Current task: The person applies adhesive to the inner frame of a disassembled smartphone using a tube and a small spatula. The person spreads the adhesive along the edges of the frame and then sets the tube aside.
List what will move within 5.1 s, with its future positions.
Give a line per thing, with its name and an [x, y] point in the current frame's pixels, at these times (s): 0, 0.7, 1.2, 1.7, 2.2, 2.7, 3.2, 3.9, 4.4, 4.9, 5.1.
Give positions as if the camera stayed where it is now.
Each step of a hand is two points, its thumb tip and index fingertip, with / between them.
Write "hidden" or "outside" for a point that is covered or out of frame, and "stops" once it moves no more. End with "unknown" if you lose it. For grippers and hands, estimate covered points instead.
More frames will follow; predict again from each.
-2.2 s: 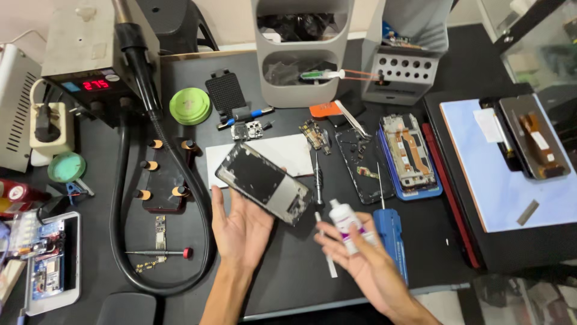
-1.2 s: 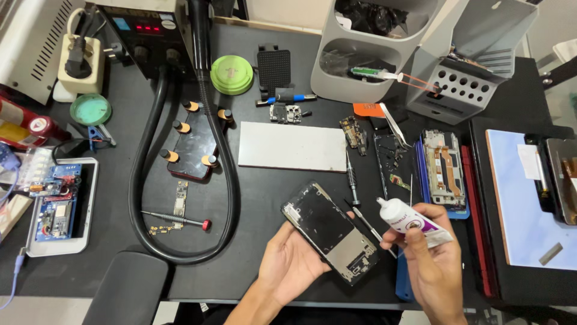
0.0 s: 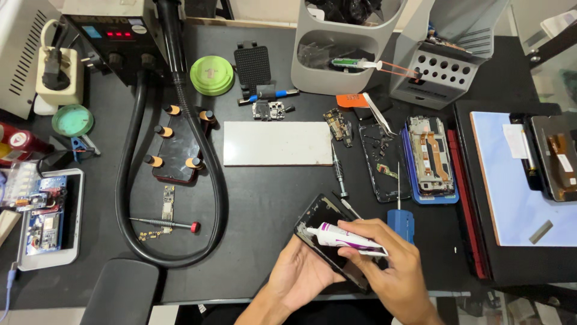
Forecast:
white and purple adhesive tube: [347, 240] [335, 248] [335, 251] [336, 251] [339, 248] [340, 247] [340, 248] [344, 249] [342, 249] [344, 246] [347, 245]
right hand: [339, 252]/[344, 224] [332, 257]/[337, 233] [329, 257]/[336, 236] [330, 255]/[338, 235] [332, 253]/[340, 234] [333, 253]/[340, 234] [333, 252]/[340, 232] [335, 253]/[344, 234] [335, 252]/[344, 233] [338, 250]/[346, 229] [340, 248]/[348, 229]

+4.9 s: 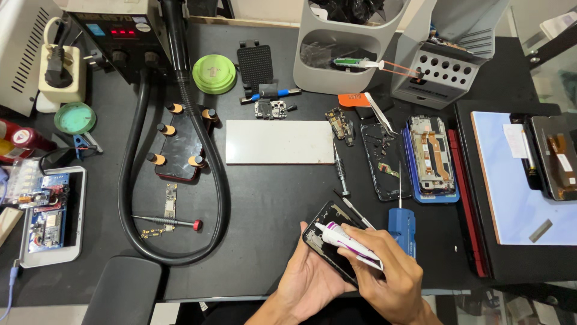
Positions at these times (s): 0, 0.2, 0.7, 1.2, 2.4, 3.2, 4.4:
white and purple adhesive tube: [349, 244] [352, 242] [352, 242] [353, 241] [353, 241] [357, 240] [407, 220]
left hand: [303, 226]/[352, 224] [303, 225]/[353, 225] [302, 225]/[352, 225] [303, 226]/[350, 224] [302, 226]/[351, 227] [303, 228]/[354, 226] [281, 215]/[334, 207]
right hand: [342, 247]/[351, 227] [344, 246]/[352, 227] [344, 245]/[353, 226] [346, 244]/[355, 225] [348, 244]/[356, 225] [349, 241]/[361, 223] [399, 223]/[398, 206]

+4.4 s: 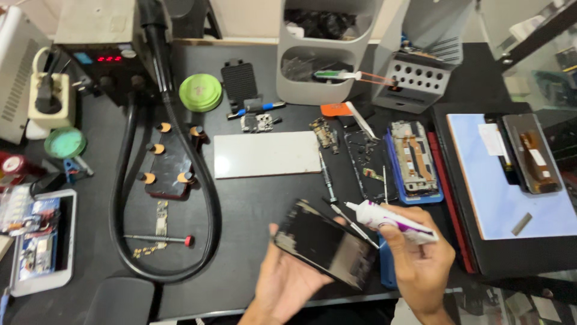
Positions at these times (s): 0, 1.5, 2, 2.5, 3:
black smartphone inner frame: [325, 245] [329, 232] [320, 235] [311, 233] [325, 243]
white and purple adhesive tube: [393, 222] [388, 202] [384, 209] [342, 248] [317, 258]
left hand: [272, 225]/[323, 213] [289, 213]/[305, 223] [299, 213]/[340, 226] [293, 204]/[325, 235] [304, 211]/[332, 251]
right hand: [385, 225]/[384, 208] [409, 199]/[374, 189] [404, 205]/[364, 196] [339, 258]/[337, 231] [320, 262]/[310, 245]

